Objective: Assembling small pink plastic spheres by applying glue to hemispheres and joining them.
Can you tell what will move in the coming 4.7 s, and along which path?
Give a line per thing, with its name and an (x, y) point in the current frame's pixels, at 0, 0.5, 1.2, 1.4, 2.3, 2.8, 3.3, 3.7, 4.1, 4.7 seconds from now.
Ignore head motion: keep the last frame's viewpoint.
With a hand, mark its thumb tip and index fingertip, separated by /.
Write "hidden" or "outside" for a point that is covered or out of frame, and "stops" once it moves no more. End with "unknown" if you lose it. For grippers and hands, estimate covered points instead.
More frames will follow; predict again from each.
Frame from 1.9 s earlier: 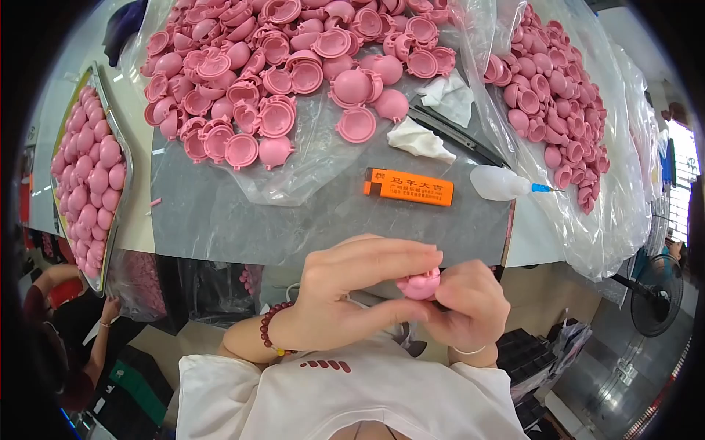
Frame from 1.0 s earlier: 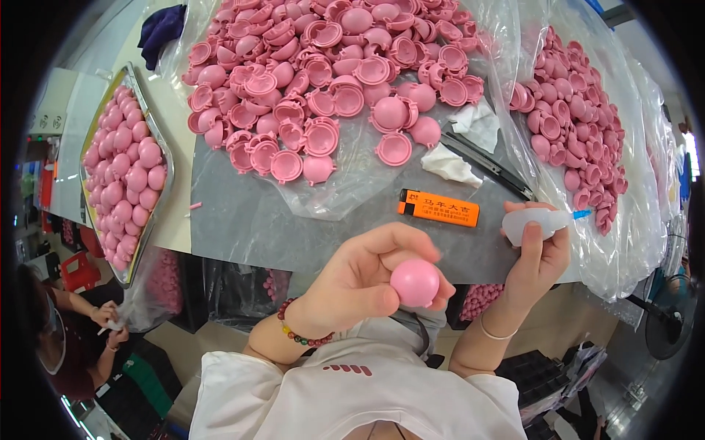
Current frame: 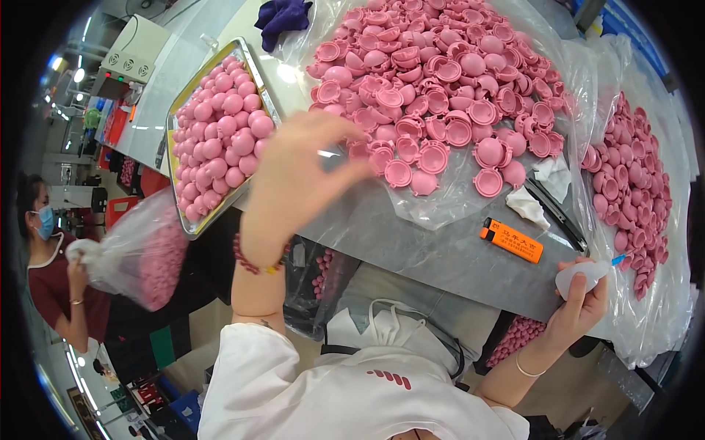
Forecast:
translucent glue bottle with blue nozzle: (580, 278) (592, 284) (552, 313) (574, 341) (559, 349) (567, 340) (577, 256) stops
pink plastic hemisphere with grooved rim: hidden (346, 162) (491, 298) (495, 293) (492, 301) (487, 295) (478, 301) (469, 305) (397, 300) (374, 296)
left hand: (358, 159)/(359, 136) (370, 163)/(359, 141) (480, 322)/(496, 267) (481, 326)/(496, 267) (478, 330)/(490, 280) (474, 314)/(491, 282) (457, 312)/(477, 270) (445, 318)/(480, 275) (373, 320)/(405, 261) (359, 313)/(371, 258)
right hand: (584, 272)/(583, 258) (595, 284)/(596, 263) (551, 349)/(566, 285) (578, 380)/(587, 320) (546, 406)/(558, 314) (555, 397)/(586, 313) (618, 405)/(648, 384) unknown

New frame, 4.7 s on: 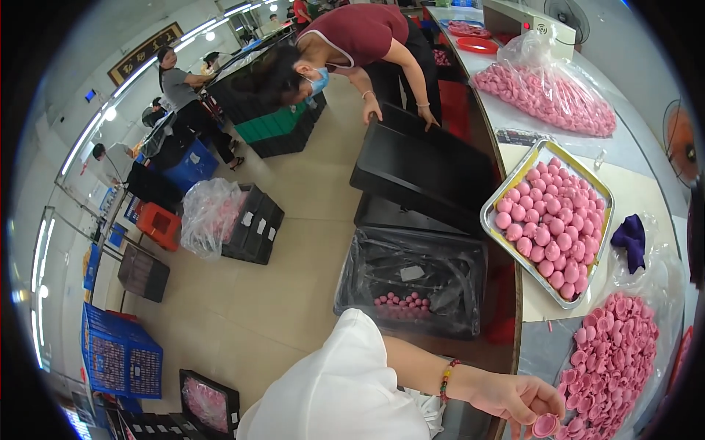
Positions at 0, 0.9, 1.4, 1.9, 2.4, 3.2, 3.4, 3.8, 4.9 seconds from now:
pink plastic hemisphere with grooved rim: (545, 426) (518, 413) (541, 407) (540, 411) (541, 418) (519, 428) (526, 428) outside outside
left hand: (536, 424)/(559, 414) (521, 411)/(530, 401) (540, 406)/(562, 396) (535, 413)/(560, 399) (536, 417)/(563, 408) (519, 426)/(541, 421) (520, 430)/(544, 421) outside/(526, 436) outside/(512, 439)

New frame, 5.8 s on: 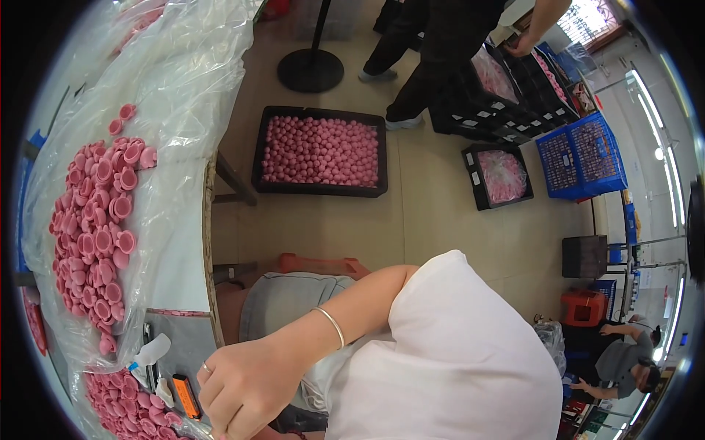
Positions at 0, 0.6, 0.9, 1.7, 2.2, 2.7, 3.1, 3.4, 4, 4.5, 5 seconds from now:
translucent glue bottle with blue nozzle: (152, 351) (152, 351) (152, 351) (152, 351) (154, 353) (150, 355) (152, 356) (152, 360) (150, 360) (149, 359) (144, 371)
left hand: outside/(216, 423) outside/(224, 421) outside/(225, 431) outside (121, 423)/(114, 429) outside (119, 435)/(101, 431) (106, 402)/(94, 391) (107, 412)/(103, 405) (115, 412)/(108, 407) unknown
right hand: outside outside outside (183, 352)/(138, 303) (173, 353)/(159, 336) (165, 361)/(152, 344) (167, 364)/(158, 346) (167, 368)/(159, 348) (166, 367)/(158, 348) (166, 367)/(158, 347) (156, 391)/(142, 364)

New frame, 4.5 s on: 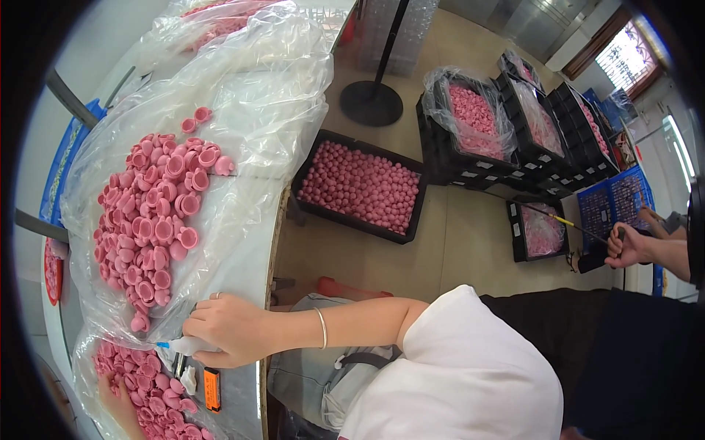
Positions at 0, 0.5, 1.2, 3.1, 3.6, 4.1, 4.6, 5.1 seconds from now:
translucent glue bottle with blue nozzle: (192, 345) (191, 356) hidden (223, 430) (196, 333) (195, 341) stops
pink plastic hemisphere with grooved rim: hidden hidden hidden (242, 413) outside outside stops
left hand: (118, 380)/(111, 374) outside (224, 426)/(201, 405) (262, 419)/(230, 415) outside/(211, 430) outside/(213, 428) outside/(215, 424) outside/(216, 419)
right hand: (206, 355)/(203, 337) (201, 374)/(191, 349) outside/(218, 436) (264, 438)/(220, 405) (202, 311)/(189, 285) (172, 256)/(161, 235) (174, 249)/(160, 235) (186, 267)/(183, 250)

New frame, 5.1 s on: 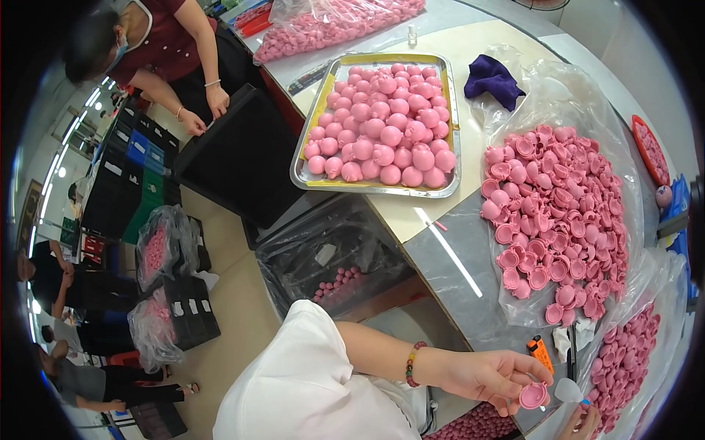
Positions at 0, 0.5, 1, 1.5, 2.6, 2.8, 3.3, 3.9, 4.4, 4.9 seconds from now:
pink plastic hemisphere with grooved rim: (533, 395) (531, 395) (519, 390) (521, 391) (511, 406) (510, 404) (513, 396) (529, 367) (470, 189) hidden
pink plastic hemisphere: hidden (542, 424) (549, 414) (545, 412) (516, 410) (516, 407) (519, 399) (530, 370) (473, 193) hidden
left hand: (522, 392)/(547, 382) (518, 393)/(543, 385) (510, 391)/(529, 372) (511, 397)/(529, 372) (499, 408)/(526, 395) (497, 412)/(527, 394) (502, 411)/(528, 385) (529, 344)/(532, 370) (470, 206)/(477, 182) (456, 80)/(456, 64)
right hand: (585, 404)/(590, 405) (548, 421)/(549, 420) (544, 417)/(560, 409) (537, 423)/(553, 419) (508, 408)/(529, 405) (502, 409)/(525, 405) (542, 416)/(563, 419) (568, 399)/(573, 394) (561, 400)/(567, 393) (560, 397)/(565, 390)

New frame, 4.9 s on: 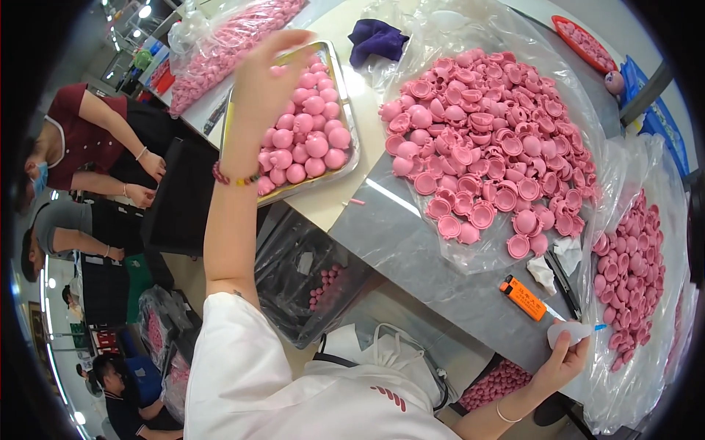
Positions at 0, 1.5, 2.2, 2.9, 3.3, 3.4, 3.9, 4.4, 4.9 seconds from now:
translucent glue bottle with blue nozzle: (568, 334) (578, 371) (548, 386) (555, 380) (573, 381) (581, 339) (573, 318) stops
pink plastic hemisphere with grooved rim: hidden (495, 329) (504, 336) (500, 339) (506, 333) (507, 332) (498, 343) (506, 348) (504, 356)
pink plastic hemisphere: hidden hidden hidden hidden hidden hidden (609, 315) (527, 376) (513, 355)
left hand: (318, 61)/(316, 45) (474, 340)/(498, 326) (486, 350)/(511, 316) (483, 360)/(505, 320) (489, 345)/(512, 307) (493, 335)/(514, 305) (480, 347)/(506, 320) (491, 358)/(514, 327) (491, 372)/(516, 339)
right hand: (568, 332)/(573, 323) (558, 406)/(585, 360) (517, 436)/(546, 362) (530, 425)/(554, 356) (561, 401)/(588, 365) (574, 351)/(595, 336) (610, 328)/(621, 322) (530, 373)/(546, 363) (497, 368)/(512, 359)

